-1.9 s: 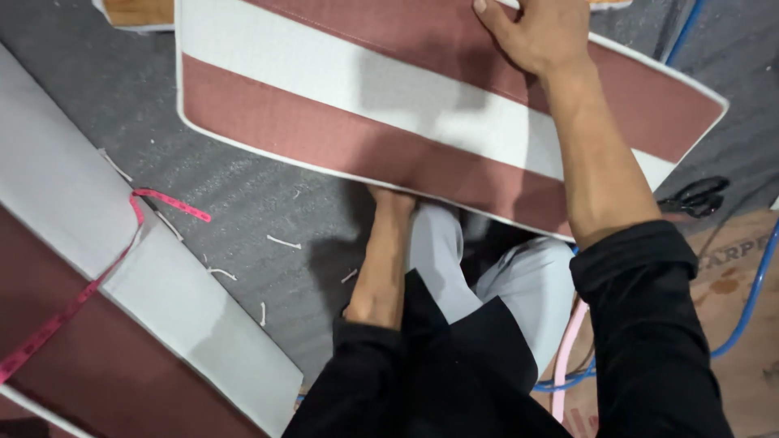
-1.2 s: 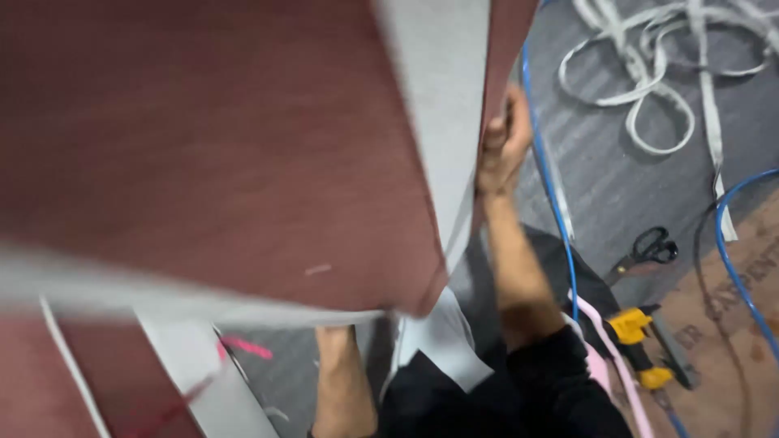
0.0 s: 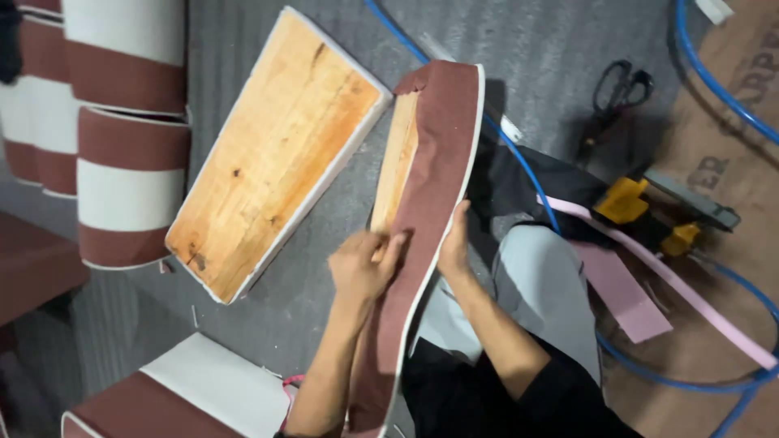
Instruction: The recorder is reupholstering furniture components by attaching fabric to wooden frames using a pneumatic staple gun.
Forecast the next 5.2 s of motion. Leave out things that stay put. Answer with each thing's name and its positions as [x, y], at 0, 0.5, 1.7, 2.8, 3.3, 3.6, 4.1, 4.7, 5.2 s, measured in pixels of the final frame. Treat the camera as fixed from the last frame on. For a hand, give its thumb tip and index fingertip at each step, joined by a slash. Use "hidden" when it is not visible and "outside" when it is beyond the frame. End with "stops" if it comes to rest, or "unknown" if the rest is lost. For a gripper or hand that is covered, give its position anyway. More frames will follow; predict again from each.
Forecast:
maroon and white upholstered wooden panel: [411, 237] [440, 233] [436, 222] [438, 216] [439, 227] [385, 227] [402, 221] [465, 214] [423, 248]
yellow pneumatic staple gun: [660, 217] [660, 217] [660, 217] [660, 217] [660, 217] [660, 217] [660, 217] [708, 223] [679, 178]
left hand: [410, 238]/[383, 242] [476, 147]/[440, 159] [439, 117]/[426, 153] [422, 123]/[416, 153] [418, 123]/[414, 151] [365, 115]/[381, 120] [382, 107]/[400, 109] [450, 98]/[444, 131] [474, 88]/[466, 126]
right hand: [465, 208]/[442, 186] [522, 187]/[490, 148] [471, 152]/[499, 119] [525, 133]/[511, 90] [525, 137]/[503, 99] [462, 253]/[437, 212] [497, 147]/[510, 110] [657, 244]/[693, 212] [671, 178]/[671, 146]

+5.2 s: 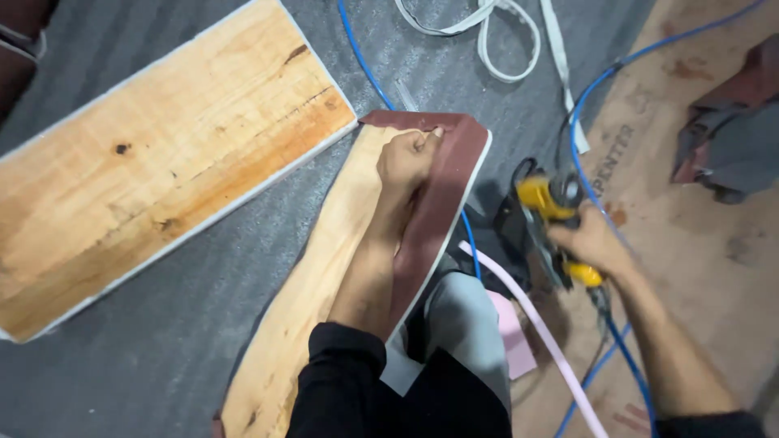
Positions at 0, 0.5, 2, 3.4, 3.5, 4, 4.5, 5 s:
maroon and white upholstered wooden panel: [359, 262] [346, 266] [393, 240] [401, 255] [402, 247] [406, 250] [400, 249] [394, 266]
yellow pneumatic staple gun: [557, 231] [466, 129] [575, 292] [575, 292] [575, 292] [575, 292] [575, 292] [544, 288]
left hand: [439, 131]/[421, 159] [435, 130]/[432, 135] [374, 175]/[366, 205] [393, 166]/[381, 193] [391, 165]/[381, 191] [404, 168]/[390, 195] [409, 169]/[393, 195] [432, 164]/[411, 192]
right hand: [548, 232]/[546, 211] [446, 129]/[477, 123] [459, 197]/[447, 170] [477, 186]/[472, 155] [468, 203]/[466, 173] [460, 252]/[456, 215] [496, 266]/[508, 248] [518, 265]/[533, 258]

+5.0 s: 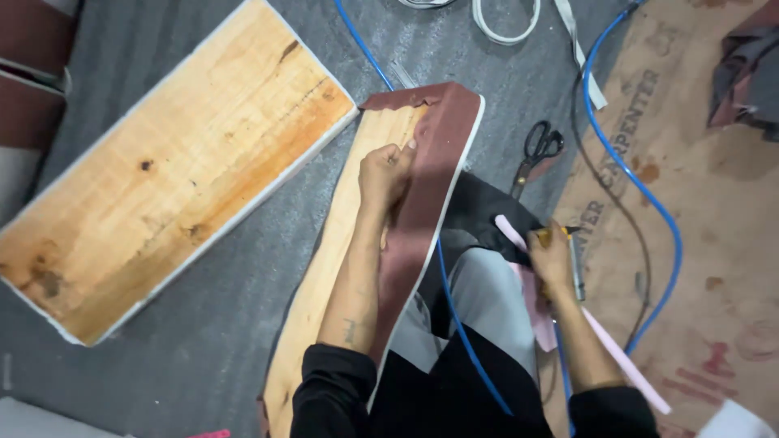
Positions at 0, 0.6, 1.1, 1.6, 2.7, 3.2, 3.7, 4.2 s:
maroon and white upholstered wooden panel: [389, 249] [389, 234] [382, 232] [400, 245] [356, 269] [385, 245] [410, 236] [417, 232]
yellow pneumatic staple gun: [557, 255] [563, 261] [563, 261] [566, 256] [454, 159] [575, 258] [599, 256] [599, 256]
left hand: [414, 143]/[398, 174] [399, 143]/[385, 172] [384, 143]/[376, 170] [414, 149]/[402, 175] [431, 141]/[426, 144] [424, 207]/[397, 220] [424, 197]/[405, 226] [399, 193]/[392, 222]
right hand: [529, 235]/[546, 226] [441, 203]/[435, 198] [426, 228]/[431, 211] [548, 261]/[579, 240] [456, 170]/[477, 154] [557, 258]/[580, 239] [460, 199]/[429, 189] [456, 242]/[458, 214]

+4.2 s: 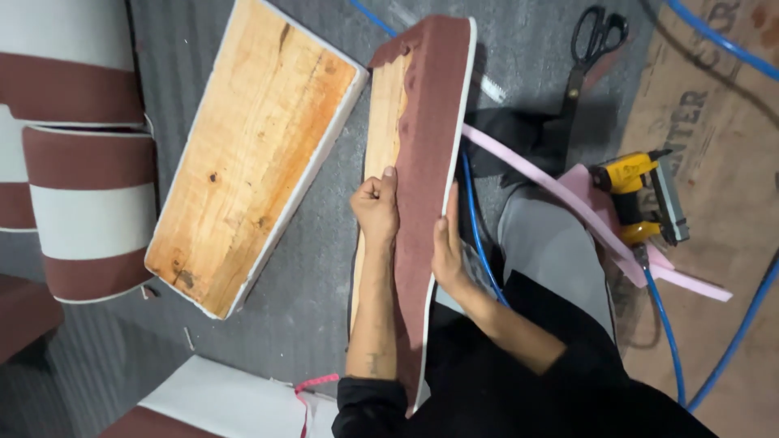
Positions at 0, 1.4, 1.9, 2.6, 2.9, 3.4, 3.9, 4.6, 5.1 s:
maroon and white upholstered wooden panel: [411, 207] [409, 204] [414, 199] [388, 226] [395, 216] [406, 208] [389, 232] [389, 248] [381, 243]
yellow pneumatic staple gun: [640, 198] [640, 198] [640, 198] [618, 182] [601, 188] [601, 188] [635, 167] [428, 125] [470, 123]
left hand: [389, 167]/[388, 199] [392, 142]/[392, 175] [395, 146]/[393, 180] [406, 137]/[408, 168] [401, 135]/[403, 169] [399, 133]/[400, 166] [410, 132]/[414, 161] [415, 128]/[417, 133] [408, 128]/[407, 139]
right hand: [447, 213]/[456, 177] [407, 197]/[432, 149] [449, 225]/[460, 187] [592, 181]/[624, 160] [489, 110]/[458, 101] [470, 176]/[451, 163] [609, 179]/[655, 151] [411, 142]/[441, 136] [449, 163]/[460, 136]

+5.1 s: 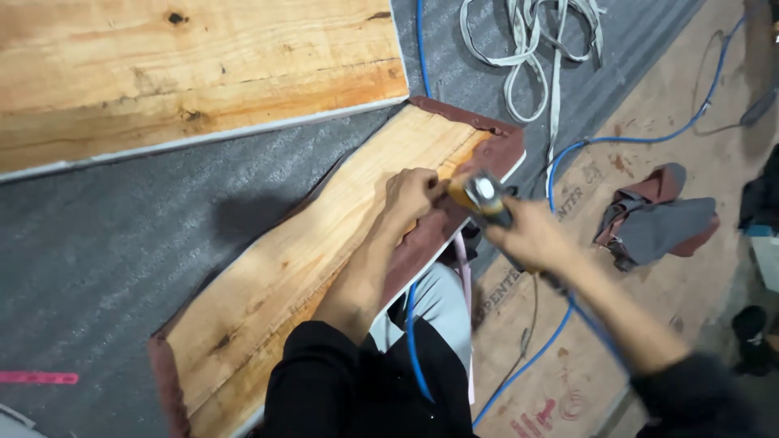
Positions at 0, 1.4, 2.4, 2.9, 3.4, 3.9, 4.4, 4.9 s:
maroon and white upholstered wooden panel: [335, 255] [425, 232] [421, 226] [431, 229] [423, 225] [417, 229] [410, 222] [380, 251]
yellow pneumatic staple gun: [499, 219] [490, 314] [490, 314] [490, 314] [490, 314] [490, 314] [497, 302] [531, 228]
left hand: [445, 188]/[431, 194] [417, 213]/[403, 237] [404, 203]/[392, 224] [423, 201]/[405, 216] [405, 199]/[388, 218] [415, 202]/[399, 221] [439, 201]/[420, 219] [459, 197]/[442, 213]
right hand: [490, 235]/[496, 223] [472, 243]/[453, 217] [456, 247]/[453, 230] [426, 238]/[457, 232] [424, 241]/[456, 234] [440, 288]/[455, 261] [484, 299]/[512, 301] [530, 240]/[528, 239]

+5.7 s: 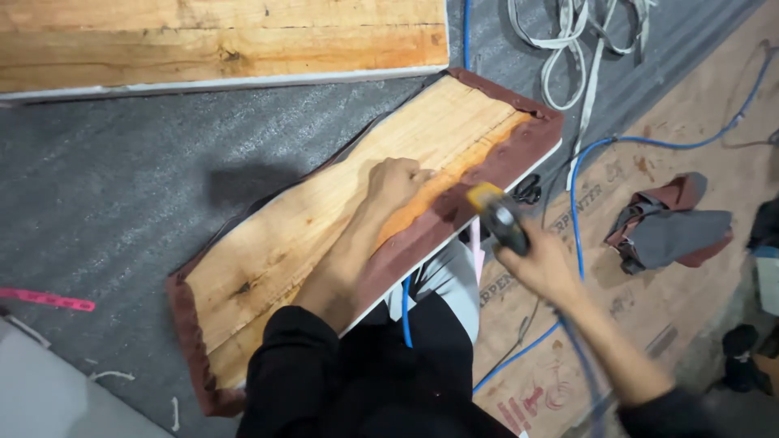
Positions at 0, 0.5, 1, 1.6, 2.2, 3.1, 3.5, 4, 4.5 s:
maroon and white upholstered wooden panel: [359, 231] [434, 200] [432, 200] [423, 202] [447, 214] [418, 228] [411, 232] [444, 236] [456, 246]
yellow pneumatic staple gun: [505, 225] [510, 307] [534, 319] [534, 319] [505, 313] [557, 224] [535, 234] [573, 350] [494, 394]
left hand: [438, 172]/[419, 183] [455, 201]/[428, 215] [437, 181]/[416, 210] [436, 189]/[419, 217] [470, 198]/[448, 207] [498, 196]/[486, 196] [497, 188]/[484, 186] [404, 316]/[376, 293] [302, 365]/[260, 363]
right hand: [501, 251]/[509, 230] [494, 306]/[506, 302] [484, 224]/[465, 199] [459, 226]/[435, 202] [483, 304]/[512, 310] [546, 231]/[552, 228] [533, 244]/[537, 235] [545, 345]/[558, 336] [469, 382]/[473, 381]

